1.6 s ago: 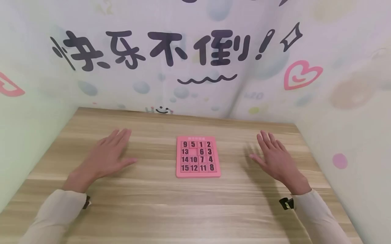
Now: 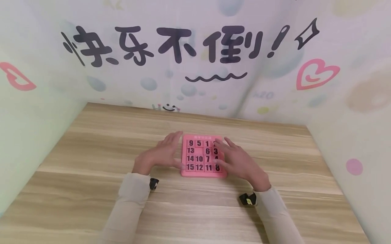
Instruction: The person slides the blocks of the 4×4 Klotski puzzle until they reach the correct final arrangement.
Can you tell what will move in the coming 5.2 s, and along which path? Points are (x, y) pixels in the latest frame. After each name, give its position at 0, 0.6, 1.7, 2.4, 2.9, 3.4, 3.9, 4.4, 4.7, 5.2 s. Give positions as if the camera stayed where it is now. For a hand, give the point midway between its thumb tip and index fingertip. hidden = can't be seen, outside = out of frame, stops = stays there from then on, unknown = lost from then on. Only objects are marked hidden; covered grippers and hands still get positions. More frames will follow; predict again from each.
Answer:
pink number 6 tile: (208, 151) (208, 151) (207, 151) (205, 151) (203, 151) (199, 150) stops
right hand: (213, 151) (208, 156) (205, 160) (203, 161) (200, 160) (195, 160) (200, 157) (204, 163) (205, 167) (204, 169)

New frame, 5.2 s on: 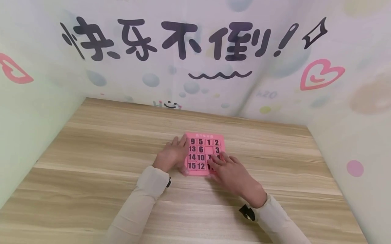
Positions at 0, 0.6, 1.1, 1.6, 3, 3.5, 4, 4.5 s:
pink number 7 tile: (210, 157) (210, 156) (210, 155) (209, 152) (209, 149) stops
right hand: (207, 168) (206, 166) (206, 164) (206, 163) (208, 158) (211, 158) (211, 170) (212, 173)

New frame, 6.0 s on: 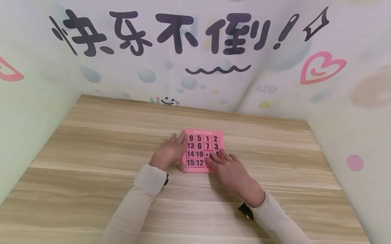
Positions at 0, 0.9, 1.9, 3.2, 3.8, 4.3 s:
pink number 8 tile: hidden (218, 163) (214, 163) (209, 163) stops
right hand: (209, 163) (218, 158) (218, 168) (215, 163) (220, 160) (220, 163)

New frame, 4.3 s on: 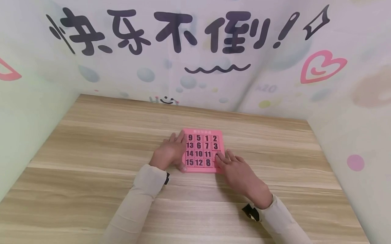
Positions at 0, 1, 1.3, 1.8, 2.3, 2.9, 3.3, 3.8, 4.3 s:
pink number 3 tile: (216, 146) (216, 146) (216, 146) (216, 146) (215, 146) (216, 147) (216, 150) (216, 152) (216, 154)
right hand: (219, 163) (220, 167) (220, 168) (218, 156) (217, 152) (218, 152) (217, 155) (217, 158) (218, 159)

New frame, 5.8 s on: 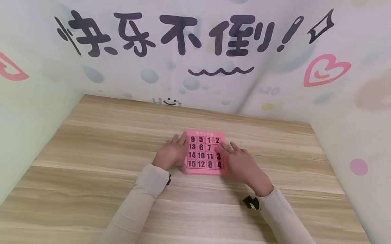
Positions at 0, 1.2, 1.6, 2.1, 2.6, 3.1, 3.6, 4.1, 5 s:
pink number 2 tile: (217, 140) (218, 145) (218, 147) (219, 147) (218, 148) (218, 148) (218, 148) (218, 148) hidden
pink number 1 tile: (209, 140) (209, 140) (209, 140) (209, 140) (209, 140) (210, 140) (213, 140) (217, 141) (217, 140)
right hand: (222, 152) (219, 150) (218, 152) (218, 153) (217, 145) (209, 147) (212, 147) (218, 147) (198, 145)

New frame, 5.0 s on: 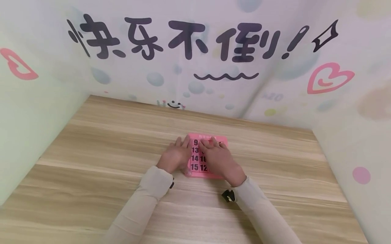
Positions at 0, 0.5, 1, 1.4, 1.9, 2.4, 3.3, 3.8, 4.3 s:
pink number 5 tile: (203, 142) (205, 142) (208, 143) (212, 143) (212, 143) (212, 143) (212, 143) (212, 143) hidden
pink number 9 tile: (195, 142) (195, 142) (195, 142) (195, 142) (195, 142) (197, 142) (203, 142) stops
right hand: (201, 148) (203, 149) (206, 149) (210, 149) (202, 147) (196, 149) (202, 149) (204, 149) (200, 151)

